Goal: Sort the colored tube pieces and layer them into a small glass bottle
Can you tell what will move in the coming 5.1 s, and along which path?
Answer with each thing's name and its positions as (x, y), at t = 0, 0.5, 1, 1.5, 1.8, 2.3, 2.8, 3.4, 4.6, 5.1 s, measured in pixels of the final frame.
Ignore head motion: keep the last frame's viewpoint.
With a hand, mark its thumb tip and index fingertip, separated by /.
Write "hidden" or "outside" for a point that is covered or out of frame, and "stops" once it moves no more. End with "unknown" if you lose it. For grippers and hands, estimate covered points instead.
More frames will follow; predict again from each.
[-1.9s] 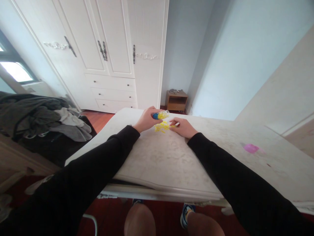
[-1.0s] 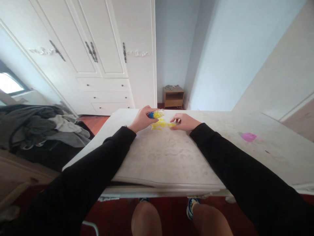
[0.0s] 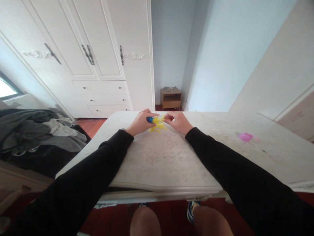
small glass bottle: (155, 120) (156, 119) (156, 119) (156, 118) (155, 120) (155, 121) (151, 109) (151, 111) (155, 118) (155, 118)
bunch of yellow tube pieces: hidden hidden hidden hidden hidden hidden (160, 124) (160, 123) (161, 118) hidden
left hand: (155, 125)/(159, 117) (157, 124)/(160, 115) (157, 124)/(161, 115) (158, 124)/(161, 113) (158, 125)/(162, 115) (161, 125)/(163, 117) (155, 113)/(153, 111) (154, 115)/(154, 108) (157, 123)/(161, 114) (159, 123)/(161, 115)
right hand: (164, 121)/(165, 121) (163, 119)/(163, 120) (161, 118)/(162, 120) (170, 118)/(165, 117) (169, 124)/(161, 122) (166, 127)/(157, 121) (169, 124)/(164, 118) (161, 125)/(162, 126) (165, 118)/(163, 115) (163, 119)/(159, 117)

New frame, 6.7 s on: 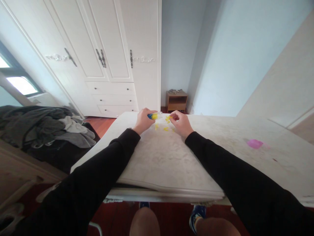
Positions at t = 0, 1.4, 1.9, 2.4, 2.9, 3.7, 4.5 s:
small glass bottle: (154, 116) (155, 112) (154, 110) (160, 119) (160, 119) (159, 114) (152, 109)
bunch of yellow tube pieces: (166, 129) (166, 129) (164, 130) (167, 119) (167, 117) hidden hidden
left hand: (153, 120)/(157, 113) (158, 112)/(155, 110) (158, 115)/(156, 110) (159, 123)/(163, 116) (162, 124)/(165, 115) (161, 119)/(161, 112) (156, 113)/(153, 109)
right hand: (170, 119)/(170, 118) (171, 124)/(169, 123) (166, 131)/(167, 132) (168, 118)/(170, 119) (170, 116)/(167, 118) (168, 118)/(166, 114) (161, 126)/(155, 124)

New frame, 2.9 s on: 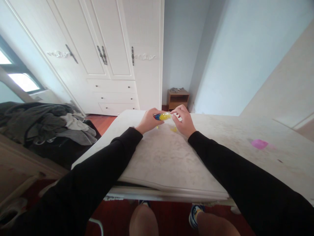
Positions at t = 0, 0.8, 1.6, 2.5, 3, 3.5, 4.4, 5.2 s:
small glass bottle: (162, 117) (160, 112) (154, 107) (154, 108) (157, 111) (160, 115) stops
bunch of yellow tube pieces: (158, 127) (158, 127) (158, 127) (159, 125) (168, 112) (165, 114) (167, 113) hidden
left hand: (163, 122)/(167, 114) (163, 117)/(163, 110) (158, 110)/(154, 107) (158, 111)/(154, 107) (158, 116)/(158, 110) (161, 121)/(164, 113) stops
right hand: (173, 114)/(169, 116) (170, 116)/(167, 112) (163, 124)/(157, 122) (160, 126)/(159, 128) (170, 113)/(170, 115) (167, 114)/(166, 116) (170, 111)/(168, 115) (168, 114)/(164, 115)

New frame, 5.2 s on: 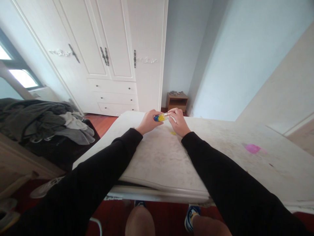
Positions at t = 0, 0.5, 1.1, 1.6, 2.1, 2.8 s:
bunch of yellow tube pieces: (173, 132) (174, 132) (171, 118) (169, 118) hidden hidden
right hand: (169, 117)/(165, 118) (174, 127)/(179, 129) (174, 118)/(174, 120) (170, 117)/(169, 121) (168, 120)/(166, 122) (180, 115)/(178, 115)

